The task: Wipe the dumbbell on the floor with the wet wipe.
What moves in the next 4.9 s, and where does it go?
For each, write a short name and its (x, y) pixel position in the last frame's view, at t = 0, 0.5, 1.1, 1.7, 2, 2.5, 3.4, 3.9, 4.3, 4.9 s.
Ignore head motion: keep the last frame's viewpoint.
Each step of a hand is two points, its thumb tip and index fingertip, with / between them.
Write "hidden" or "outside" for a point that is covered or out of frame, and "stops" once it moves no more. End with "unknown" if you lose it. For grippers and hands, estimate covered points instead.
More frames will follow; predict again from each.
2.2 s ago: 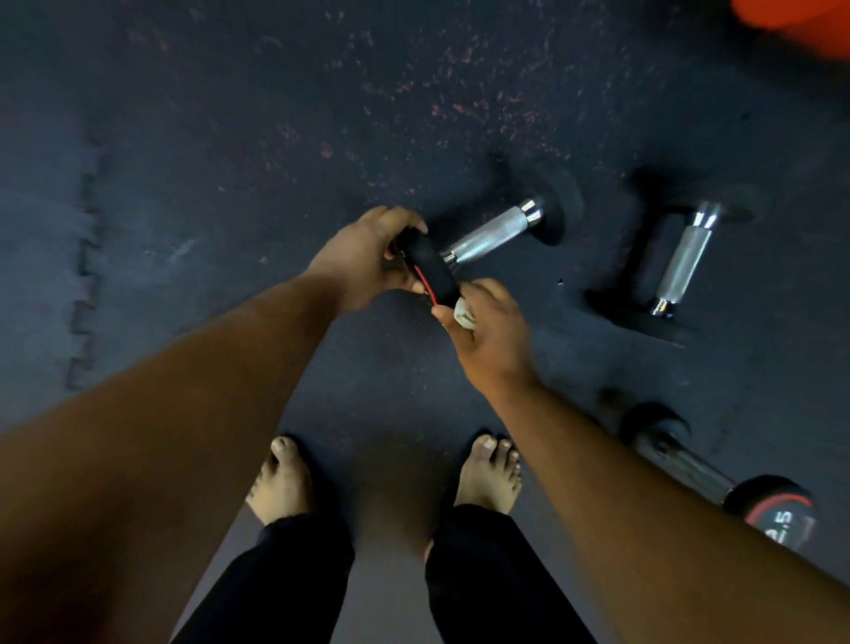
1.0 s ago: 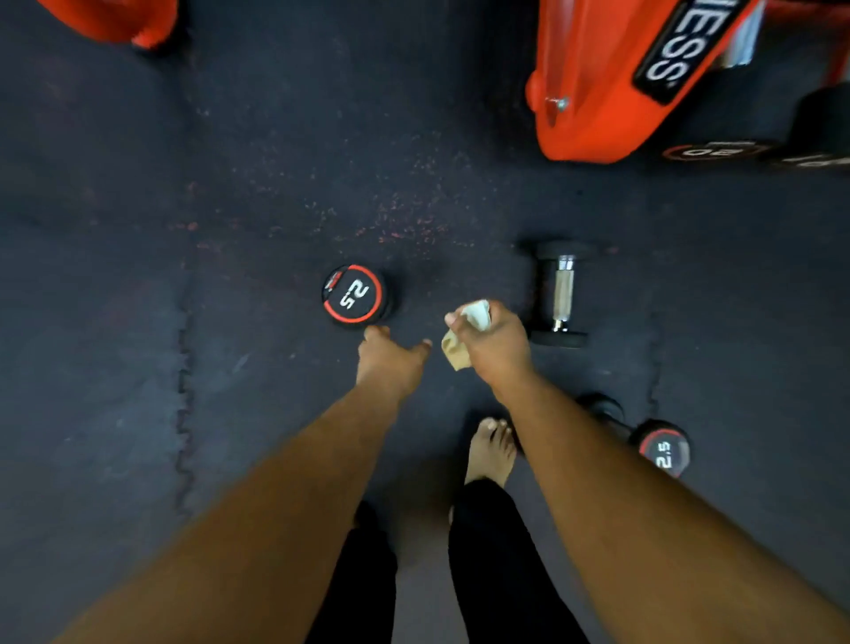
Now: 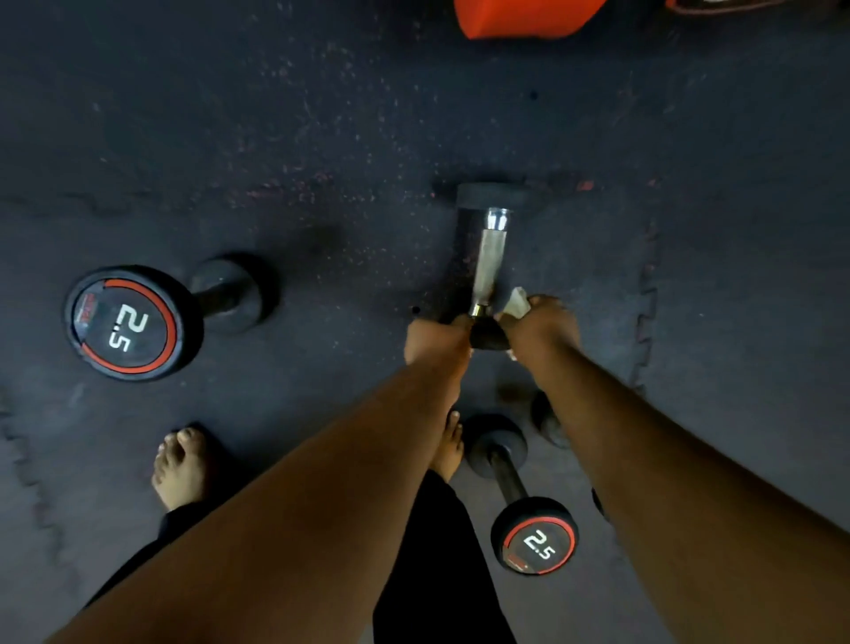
black 2.5 dumbbell with chrome handle: (490, 263) (436, 234) (456, 231) stops
white wet wipe: (514, 311) (453, 208) (450, 219) (448, 227) (431, 243) (440, 240) (470, 275) (443, 232) (455, 227) (437, 262)
left hand: (470, 317)/(466, 330) (410, 260)/(366, 202) (399, 295)/(365, 202) (399, 297)/(363, 198) (397, 299)/(365, 202) (397, 304)/(364, 203) (400, 304)/(364, 204) (394, 299)/(367, 208) stops
right hand: (499, 311)/(518, 310) (463, 208)/(471, 187) (409, 246)/(406, 237) (449, 262)/(429, 223) (453, 232)/(446, 228) (465, 241)/(458, 216) (474, 290)/(464, 259) (436, 211)/(437, 222) (456, 206)/(454, 216) (419, 251)/(417, 251)

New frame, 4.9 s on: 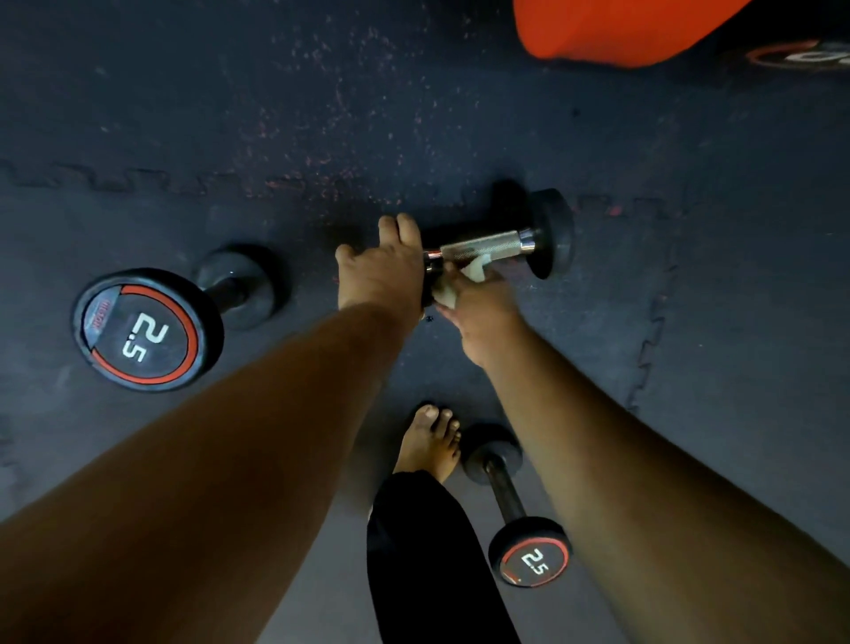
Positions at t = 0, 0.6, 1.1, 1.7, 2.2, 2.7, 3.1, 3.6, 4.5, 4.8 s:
black 2.5 dumbbell with chrome handle: (481, 248) (482, 249) (483, 253) (481, 251) (479, 249) (478, 248) (480, 273) (400, 317) (344, 312) (344, 312)
white wet wipe: (462, 279) (440, 284) (447, 269) (455, 252) (467, 242) (461, 293) (428, 330) (459, 306) hidden hidden
left hand: (415, 309)/(393, 214) (412, 301)/(394, 209) (413, 302)/(395, 214) (415, 309)/(395, 211) (414, 312)/(393, 208) (396, 307)/(403, 194) (401, 292)/(427, 251) (404, 282)/(394, 254) unknown
right hand: (444, 266)/(443, 266) (450, 287)/(442, 241) (446, 284)/(444, 253) (472, 261)/(468, 249) (503, 247)/(502, 240) (477, 292)/(481, 262) (425, 334)/(434, 311) (425, 303)/(429, 298) unknown

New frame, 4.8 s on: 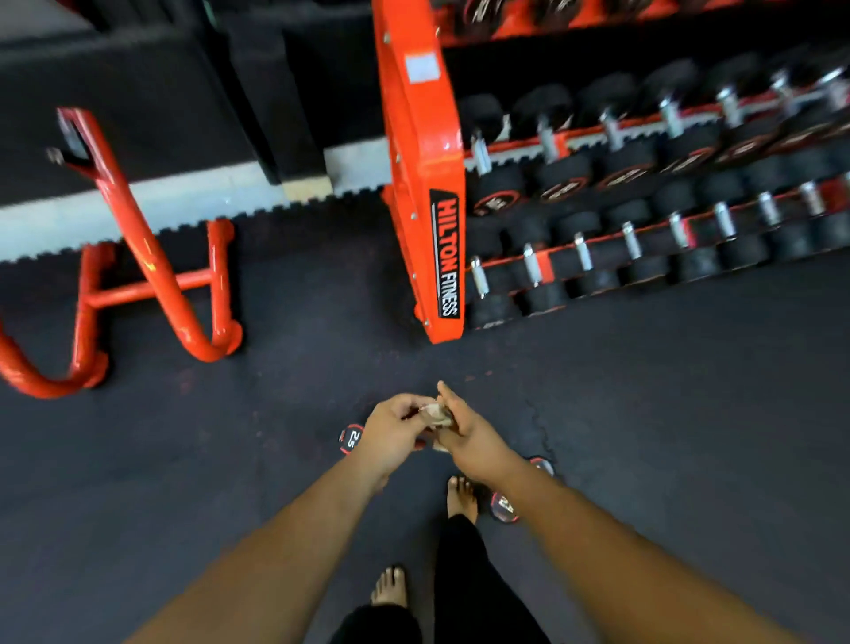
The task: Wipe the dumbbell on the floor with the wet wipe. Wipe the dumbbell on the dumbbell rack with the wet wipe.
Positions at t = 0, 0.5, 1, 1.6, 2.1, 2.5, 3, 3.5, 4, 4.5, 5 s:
white wet wipe: (437, 418) (612, 538) outside outside outside outside outside outside outside outside outside
left hand: (434, 413)/(438, 409) (639, 536)/(609, 515) outside outside outside outside outside/(847, 30) outside outside outside outside
right hand: (441, 433)/(439, 388) (625, 530)/(620, 533) outside outside outside outside outside outside outside outside outside

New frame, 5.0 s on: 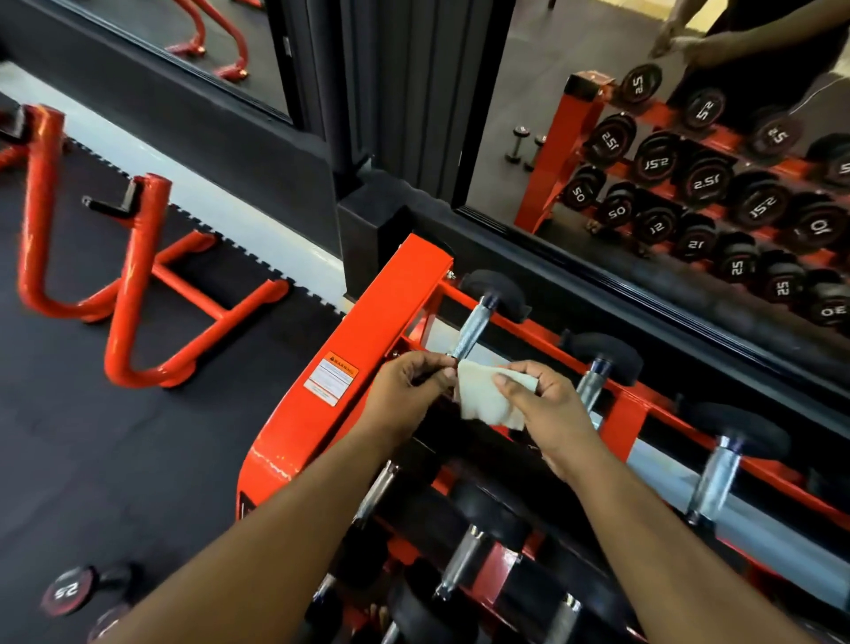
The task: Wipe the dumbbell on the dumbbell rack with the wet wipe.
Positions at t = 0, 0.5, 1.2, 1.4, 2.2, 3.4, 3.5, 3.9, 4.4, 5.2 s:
white wet wipe: (493, 394) (487, 343) (451, 323) (461, 334) (458, 325) (482, 300) (485, 319) (481, 320) (478, 320) (473, 325)
left hand: (448, 376)/(452, 369) (423, 323)/(426, 340) (416, 328)/(413, 331) (418, 328)/(418, 331) (419, 329)/(420, 333) (422, 331)/(421, 329) (421, 332)/(421, 329) (419, 333)/(423, 330) stops
right hand: (497, 377)/(495, 372) (496, 341)/(482, 324) (463, 362)/(446, 356) (481, 374)/(453, 359) (468, 369)/(452, 357) (486, 337)/(472, 304) (498, 347)/(489, 306) (476, 307)/(468, 305) (471, 292)/(467, 301) (492, 298)/(459, 312)

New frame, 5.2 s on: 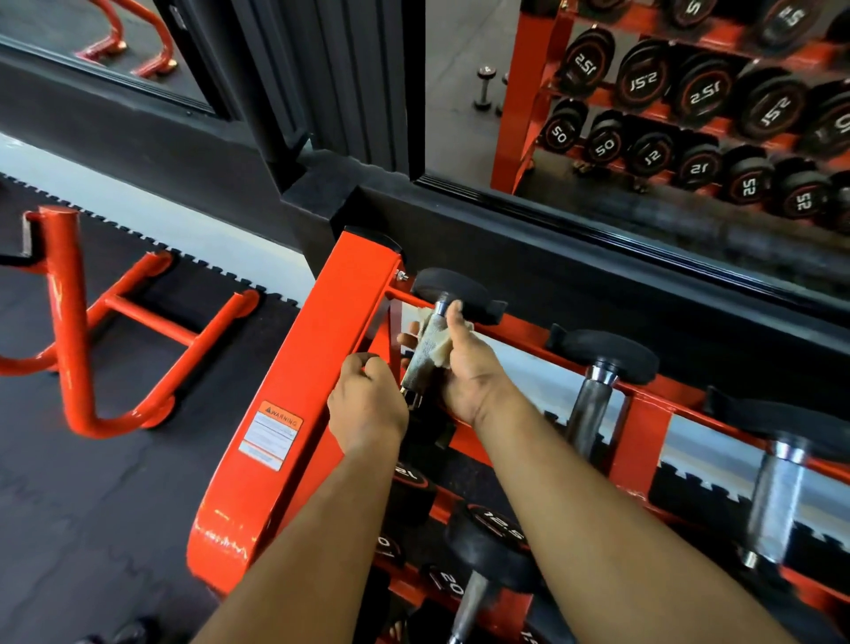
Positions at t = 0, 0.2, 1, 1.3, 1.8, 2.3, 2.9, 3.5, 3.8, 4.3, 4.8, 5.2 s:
white wet wipe: (433, 340) (458, 350) (442, 350) (428, 346) (431, 372) (435, 396) (468, 435) hidden hidden hidden hidden hidden
left hand: (364, 366)/(378, 358) (364, 367)/(382, 359) (364, 366)/(380, 360) (362, 365)/(374, 354) (363, 365)/(374, 353) (359, 367)/(368, 354) (364, 355)/(360, 354) (514, 428)/(501, 433) (511, 424)/(505, 419) (516, 424)/(518, 421) (520, 424)/(519, 418) (524, 424)/(521, 417)
right hand: (449, 303)/(414, 324) (461, 329)/(447, 334) (429, 322)/(419, 334) (417, 318)/(415, 332) (407, 344)/(401, 368) (430, 408)/(428, 426) (498, 431)/(439, 409) (581, 472)/(549, 455) (603, 477)/(559, 450) (581, 467)/(554, 445) (562, 448)/(553, 448) (564, 440)/(554, 443)

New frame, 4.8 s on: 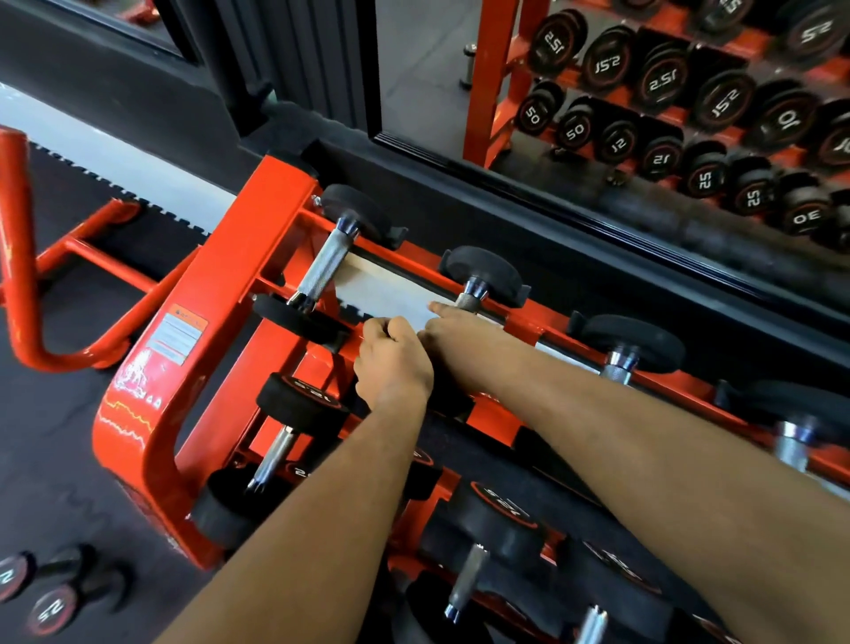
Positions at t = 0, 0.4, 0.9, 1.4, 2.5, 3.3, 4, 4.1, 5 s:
white wet wipe: hidden hidden hidden (460, 344) (474, 307) (478, 311) (460, 319) (455, 324) (459, 334)
right hand: (432, 352)/(428, 356) (435, 346)/(429, 351) (445, 340)/(439, 343) (470, 322)/(460, 312) (445, 291)/(441, 300) (438, 299)/(434, 309) (431, 303)/(432, 320) (427, 310)/(419, 329) (425, 325)/(424, 344)

